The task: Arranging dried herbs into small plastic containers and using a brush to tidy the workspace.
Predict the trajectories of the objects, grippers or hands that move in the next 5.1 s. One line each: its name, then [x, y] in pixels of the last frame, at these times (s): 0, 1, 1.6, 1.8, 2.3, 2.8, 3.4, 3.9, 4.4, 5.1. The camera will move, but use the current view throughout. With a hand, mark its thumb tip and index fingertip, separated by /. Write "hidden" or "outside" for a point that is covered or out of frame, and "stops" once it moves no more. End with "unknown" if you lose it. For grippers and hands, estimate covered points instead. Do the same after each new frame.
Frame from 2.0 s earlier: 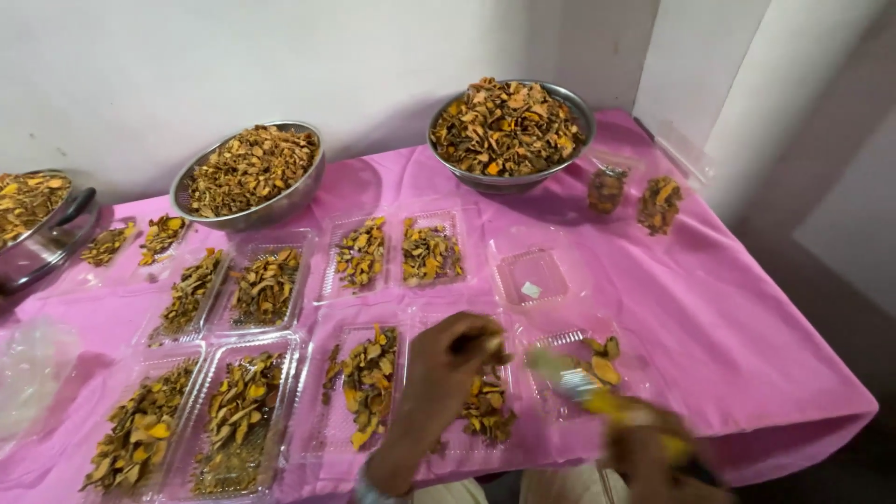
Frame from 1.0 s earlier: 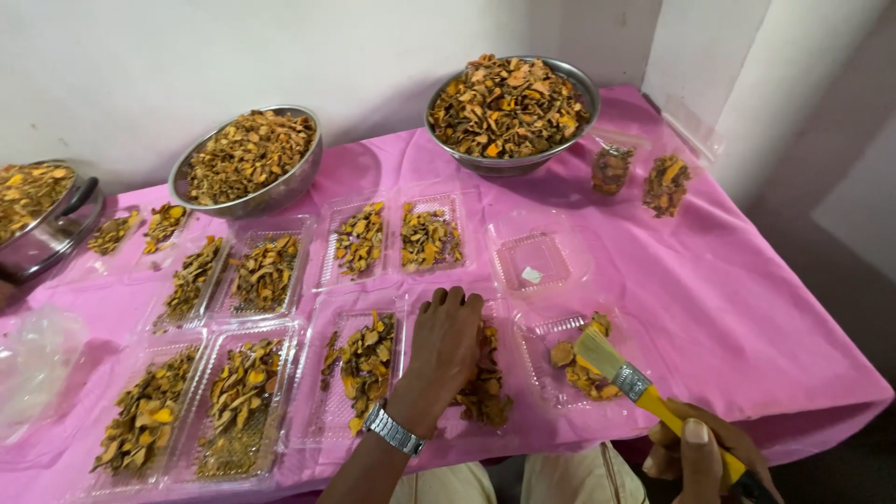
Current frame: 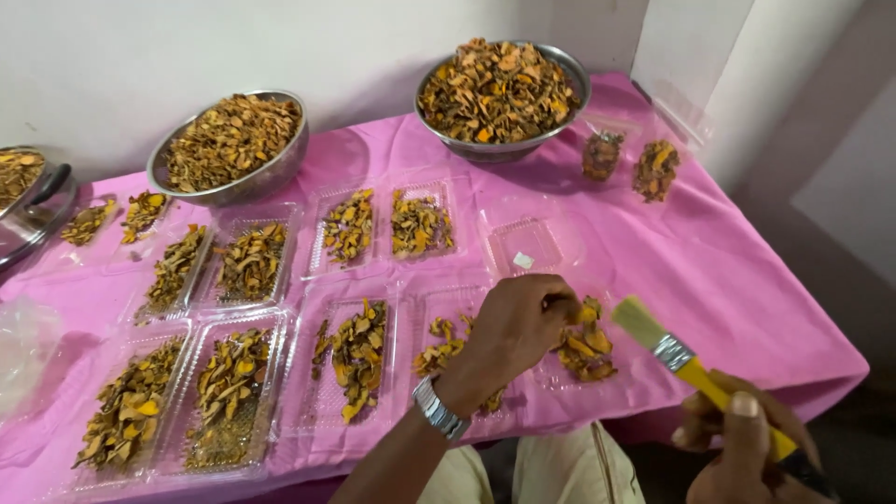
yellow-handled paintbrush: [697, 375] [640, 388] [591, 403] [545, 393] [589, 385] [730, 388] [577, 399] [568, 406] [726, 389] [673, 380]
left hand: [571, 308]/[576, 317] [423, 348]/[430, 351] [424, 382]/[439, 370] [442, 357]/[449, 346] [474, 341]/[487, 327] [491, 357]/[496, 358] [468, 347]/[473, 335] [473, 339]/[464, 342] [562, 331]/[562, 308] [476, 375]/[479, 366]
right hand: [748, 388]/[721, 376] [681, 397]/[660, 386] [623, 408]/[602, 400] [567, 413]/[552, 397] [610, 415]/[604, 383] [770, 409]/[751, 390] [593, 415]/[579, 398] [594, 420]/[575, 404] [770, 402]/[749, 384] [707, 392]/[693, 375]

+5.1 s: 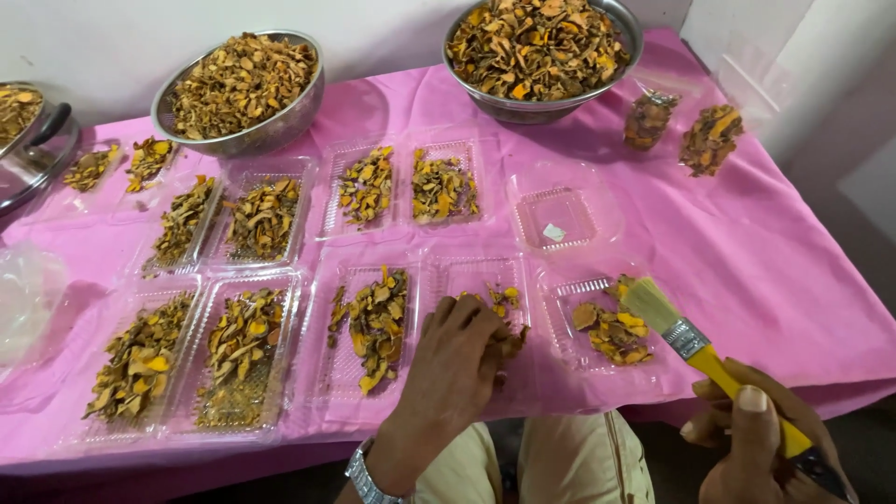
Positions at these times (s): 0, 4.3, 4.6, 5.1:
yellow-handled paintbrush: [714, 368] [719, 389] [680, 397] [612, 395]
left hand: [495, 350]/[498, 340] [421, 380]/[465, 328] [441, 363]/[460, 355] [458, 351]/[464, 351]
right hand: [756, 384]/[735, 363] [764, 417]/[737, 393] [724, 420]/[695, 399] [648, 414]/[623, 393]

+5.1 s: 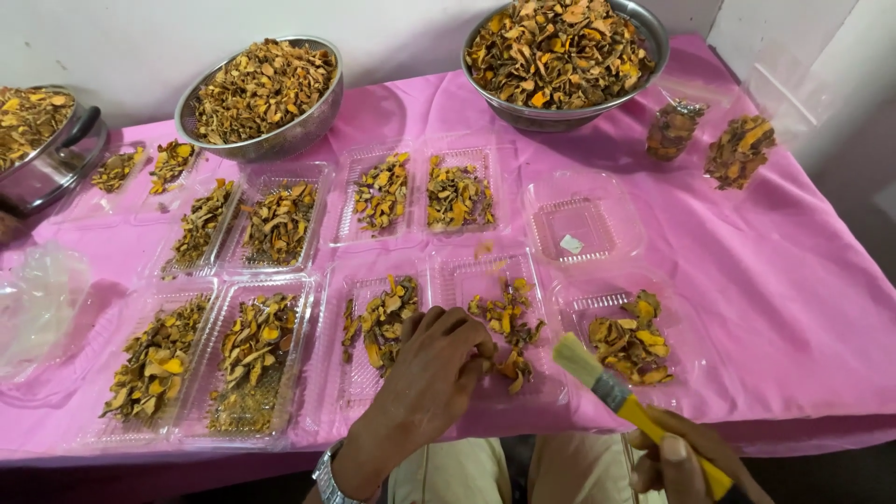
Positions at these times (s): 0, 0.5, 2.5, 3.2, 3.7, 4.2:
yellow-handled paintbrush: [637, 414] [597, 423] hidden [775, 424] [582, 368] [788, 412]
left hand: [477, 362]/[483, 363] [489, 357]/[497, 350] [484, 237]/[486, 235] [473, 265]/[487, 262] [478, 321]/[477, 335] [566, 306]/[570, 333]
right hand: [676, 436]/[648, 413] [626, 422]/[608, 415] unknown

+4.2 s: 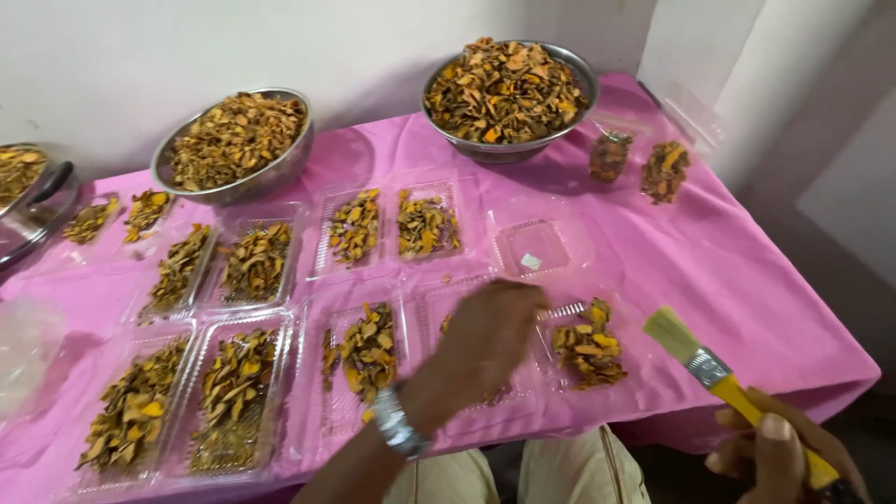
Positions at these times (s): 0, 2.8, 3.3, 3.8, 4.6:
yellow-handled paintbrush: [734, 395] [764, 405] stops
left hand: [532, 314]/[538, 339] [469, 329]/[478, 310] [447, 341]/[489, 293] [482, 378]/[500, 323] [491, 353]/[491, 347]
right hand: [773, 415]/[754, 395] [809, 431]/[778, 413] unknown

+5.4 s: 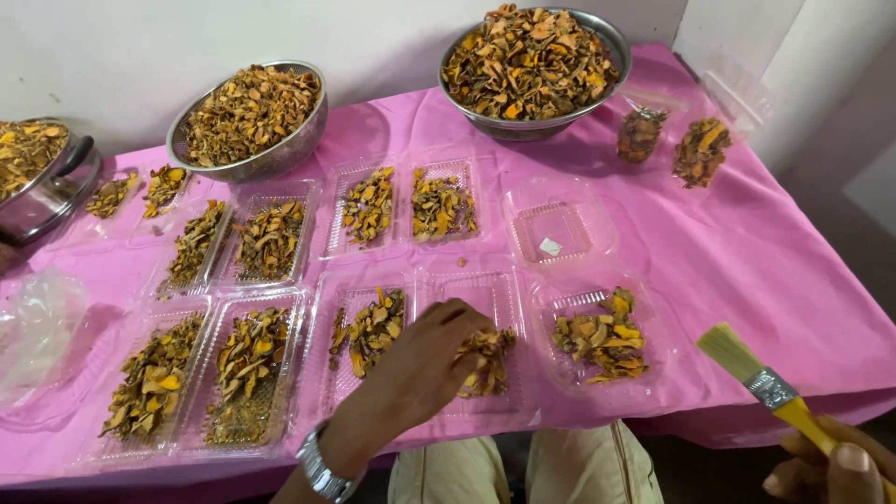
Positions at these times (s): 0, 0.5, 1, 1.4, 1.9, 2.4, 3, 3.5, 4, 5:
yellow-handled paintbrush: [795, 413] [765, 404] [659, 400] [587, 386] [561, 386] [692, 384] [761, 394] hidden hidden [676, 409]
dried yellow-brown herb piece: hidden hidden hidden [488, 330] [478, 328] [481, 321] [547, 308] hidden hidden hidden
left hand: [470, 358]/[488, 336] [452, 361]/[480, 357] [485, 376]/[490, 343] [482, 342]/[486, 348] [476, 333]/[493, 328] [484, 331]/[493, 332] [556, 313]/[561, 331] [457, 355]/[475, 324] [476, 364]/[501, 345] [493, 350]/[502, 348]
right hand: [848, 437]/[813, 419] [813, 428]/[778, 410] [704, 422]/[673, 402] [607, 396]/[594, 375] [588, 388]/[573, 386] [723, 404]/[694, 388] [809, 419]/[783, 399] unknown

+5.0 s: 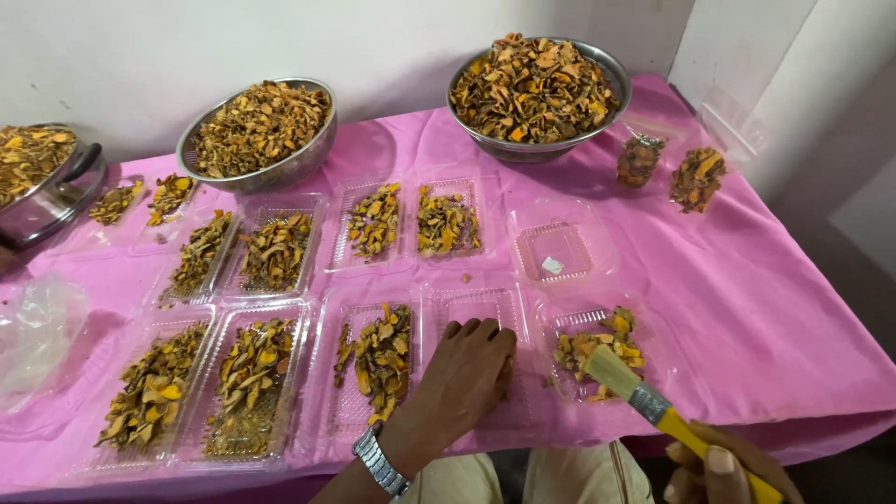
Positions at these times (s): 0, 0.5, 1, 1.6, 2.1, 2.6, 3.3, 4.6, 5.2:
yellow-handled paintbrush: [676, 427] [551, 410] [702, 415] [681, 391] [667, 392] [675, 393] [690, 402] [680, 412] [683, 416]
dried yellow-brown herb piece: hidden [483, 337] [557, 336] hidden hidden hidden hidden hidden hidden
left hand: [496, 365]/[505, 363] [479, 335]/[492, 335] [555, 326]/[567, 345] [586, 351]/[601, 341] [542, 390]/[543, 386] [541, 372]/[544, 366] [457, 410]/[467, 385] [463, 381]/[498, 362] [480, 373]/[495, 371]
right hand: [717, 438]/[686, 428] [574, 425]/[559, 399] [733, 442]/[712, 414] [686, 414]/[670, 412] [660, 420]/[662, 389] [670, 418]/[672, 388] [716, 464]/[683, 415] [708, 457]/[685, 418] [712, 457]/[686, 421]

